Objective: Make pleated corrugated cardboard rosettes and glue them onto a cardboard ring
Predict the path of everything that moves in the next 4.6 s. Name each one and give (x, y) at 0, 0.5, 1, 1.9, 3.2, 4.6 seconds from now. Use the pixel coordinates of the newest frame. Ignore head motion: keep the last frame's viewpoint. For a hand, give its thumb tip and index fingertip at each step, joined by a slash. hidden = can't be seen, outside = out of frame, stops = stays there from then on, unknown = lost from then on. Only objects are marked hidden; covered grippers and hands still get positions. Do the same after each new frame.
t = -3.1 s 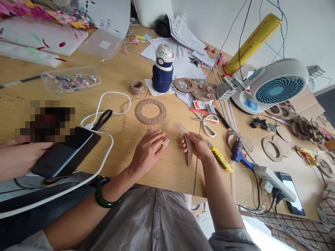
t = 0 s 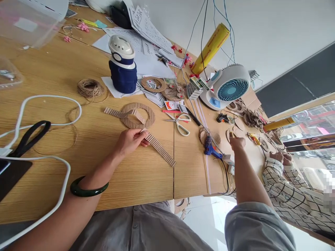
corrugated cardboard strip: (160, 149) (160, 147) (161, 146) (165, 141) hidden (167, 144)
corrugated cardboard strip: (125, 114) (125, 114) (125, 114) (125, 114) (144, 122) (147, 125)
left hand: (149, 133)/(148, 137) (150, 132)/(149, 137) (151, 131)/(149, 136) (139, 122)/(139, 125) (149, 127)/(151, 127) (153, 130)/(157, 129)

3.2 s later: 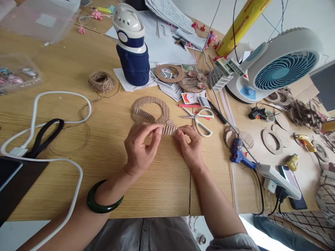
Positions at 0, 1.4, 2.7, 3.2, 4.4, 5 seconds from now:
left hand: (161, 129)/(164, 129) (167, 132)/(171, 131) (163, 133)/(166, 135) (165, 132)/(168, 132) (164, 134)/(168, 135) (170, 138)/(170, 137)
right hand: (178, 131)/(174, 137) (173, 133)/(173, 135) (174, 131)/(173, 137) (172, 133)/(171, 136) (180, 127)/(175, 134) (179, 129)/(174, 139)

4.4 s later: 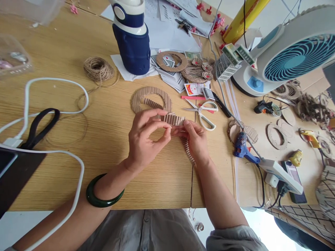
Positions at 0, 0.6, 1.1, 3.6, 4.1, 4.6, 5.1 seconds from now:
corrugated cardboard strip: (163, 115) (164, 115) (162, 112) (161, 114) (163, 114) (171, 106) (171, 106)
left hand: (167, 126)/(170, 128) (173, 130)/(173, 130) (170, 127)/(173, 126) outside/(97, 247) (178, 129)/(173, 130) (181, 119)/(181, 123) (180, 120)/(178, 124)
right hand: (184, 118)/(178, 126) (182, 121)/(177, 132) (174, 129)/(172, 131) (173, 129)/(174, 131) (175, 126)/(176, 129) (181, 120)/(182, 122) (182, 121)/(182, 126)

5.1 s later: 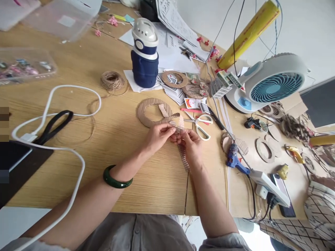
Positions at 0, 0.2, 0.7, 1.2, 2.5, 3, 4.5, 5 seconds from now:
corrugated cardboard strip: (173, 116) (173, 116) (172, 118) (167, 123) (169, 134) stops
left hand: (179, 129)/(178, 132) (178, 127)/(177, 131) (178, 128)/(177, 133) (182, 135)/(178, 136) (182, 133)/(179, 136) (181, 131)/(180, 132) (179, 133)/(178, 134) (178, 130)/(176, 132)

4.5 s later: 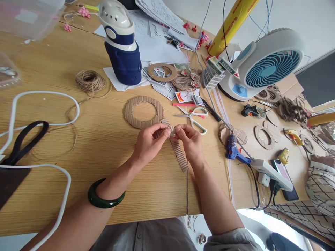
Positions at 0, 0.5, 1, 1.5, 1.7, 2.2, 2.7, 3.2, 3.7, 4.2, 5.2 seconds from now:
corrugated cardboard strip: (160, 134) (159, 132) (157, 133) (158, 135) (157, 136) (154, 139) (153, 138) (151, 139) (151, 139) (152, 139) (149, 143)

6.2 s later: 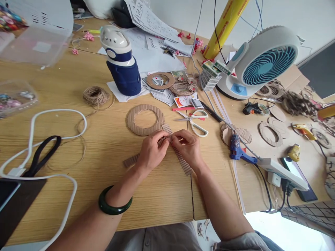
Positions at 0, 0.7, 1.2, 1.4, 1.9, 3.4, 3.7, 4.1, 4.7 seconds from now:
corrugated cardboard strip: (147, 152) (146, 151) (147, 149) (147, 149) (139, 140) (140, 135) (143, 136) (142, 136) (143, 155)
left hand: (170, 138)/(171, 140) (169, 136)/(170, 138) (171, 137)/(172, 139) (172, 138)/(173, 140) (155, 122)/(155, 125) (151, 124)/(152, 127) (151, 125)/(151, 127) (152, 126)/(153, 127) (173, 146)/(175, 136)
right hand: (173, 137)/(170, 140) (172, 133)/(172, 137) (172, 135)/(172, 139) (173, 132)/(173, 138) (164, 150)/(166, 154) outside unknown

